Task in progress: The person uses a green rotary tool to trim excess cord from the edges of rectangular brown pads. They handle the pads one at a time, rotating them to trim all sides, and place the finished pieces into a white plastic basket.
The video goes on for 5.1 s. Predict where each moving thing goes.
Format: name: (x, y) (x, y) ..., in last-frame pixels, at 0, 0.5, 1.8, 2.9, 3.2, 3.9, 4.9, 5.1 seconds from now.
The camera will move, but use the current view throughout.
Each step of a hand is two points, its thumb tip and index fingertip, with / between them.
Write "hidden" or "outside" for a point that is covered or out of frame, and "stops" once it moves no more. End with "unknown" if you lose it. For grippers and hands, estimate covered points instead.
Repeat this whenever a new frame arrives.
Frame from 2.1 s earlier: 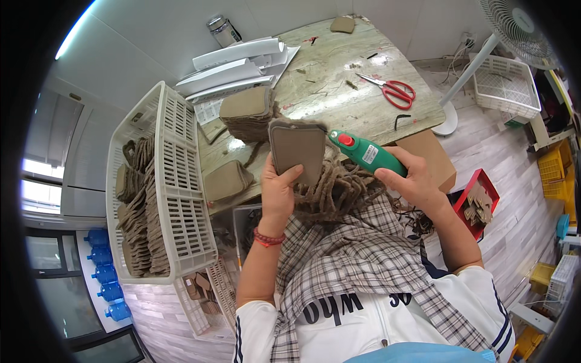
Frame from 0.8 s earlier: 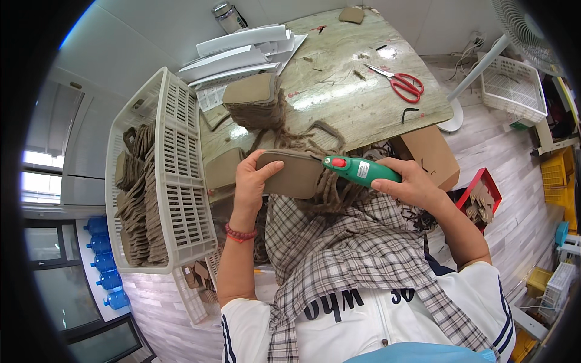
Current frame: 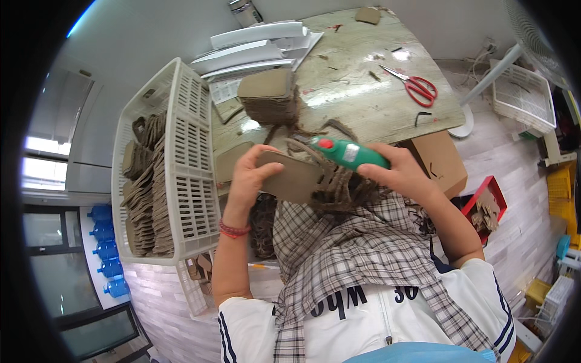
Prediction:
green electric trimming tool: (351, 154) (379, 156) (373, 153) (380, 148) (387, 162) (373, 172) (368, 182) (367, 174)
rectangular brown pad: (290, 178) (232, 163) stops
rectangular brown pad: (265, 83) (265, 83) (288, 113) (320, 146) (317, 157) (329, 186) (320, 192) (324, 187)
left hand: (278, 165)/(276, 154) (218, 125)/(210, 112) (296, 122)/(278, 109) (326, 158)/(316, 134) (315, 168)/(312, 135) (321, 193)/(330, 164) (320, 182)/(315, 166) (321, 180)/(315, 158)
right hand: (362, 172)/(363, 157) (389, 171)/(390, 161) (376, 172)/(382, 158) (387, 169)/(389, 153) (395, 182)/(397, 161) (382, 191)/(384, 174) (380, 198)/(381, 178) (379, 189)/(379, 172)

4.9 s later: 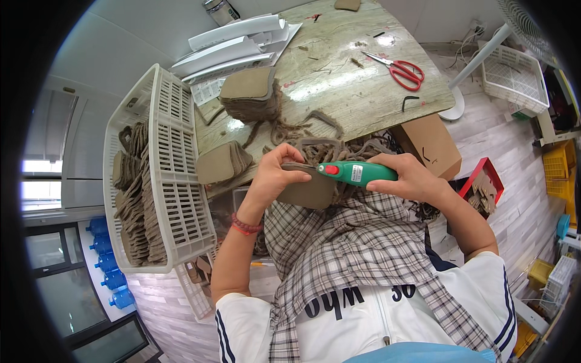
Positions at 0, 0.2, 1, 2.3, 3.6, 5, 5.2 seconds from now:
green electric trimming tool: (357, 172) (355, 164) (359, 173) (350, 157) (350, 138) (359, 139) (366, 149)
rectangular brown pad: (307, 186) (310, 181) (289, 179) (221, 167) (213, 166) stops
rectangular brown pad: (247, 83) (247, 83) (247, 83) (247, 83) (237, 102) (294, 140) (292, 151)
left hand: (308, 176)/(301, 159) (308, 174)/(301, 151) (283, 167)/(279, 161) (215, 164)/(207, 145) (253, 113)/(242, 105) (308, 155)/(301, 138) (295, 163)/(294, 146)
right hand: (370, 188)/(370, 167) (368, 179)/(368, 161) (372, 190)/(371, 166) (359, 171)/(358, 160) (357, 160)/(361, 143) (366, 161)/(369, 143) (376, 170)/(376, 152)

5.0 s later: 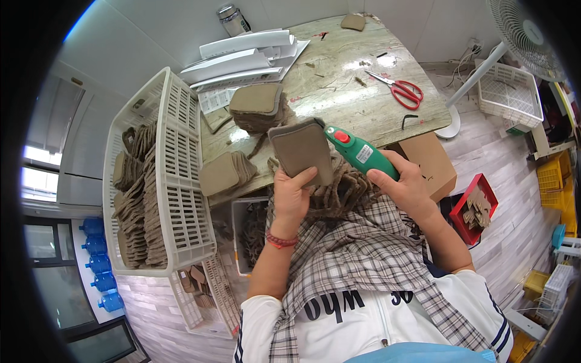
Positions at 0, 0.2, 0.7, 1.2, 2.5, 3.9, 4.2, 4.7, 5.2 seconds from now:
green electric trimming tool: (363, 153) (369, 163) (368, 180) (357, 177) (350, 190) (367, 169) (361, 166) (356, 159) (357, 157)
rectangular brown pad: (301, 152) (299, 163) (305, 181) (314, 194) (296, 196) (217, 171) stops
rectangular brown pad: (255, 99) (255, 99) (255, 99) (255, 99) (255, 99) (256, 103) (238, 101) (273, 122) (291, 127)
left hand: (313, 167)/(307, 151) (300, 175)/(300, 159) (301, 191)/(304, 176) (308, 203)/(313, 190) (289, 187)/(291, 182) (240, 116)/(244, 87) (234, 117)/(223, 111) (287, 131)/(271, 122) (308, 140)/(292, 127)
right hand: (369, 174)/(372, 158) (378, 183)/(378, 166) (378, 197)/(379, 173) (367, 194)/(368, 179) (362, 205)/(361, 185) (374, 183)/(373, 175) (370, 181)/(369, 172) (361, 177)/(366, 163) (362, 176)/(366, 162)

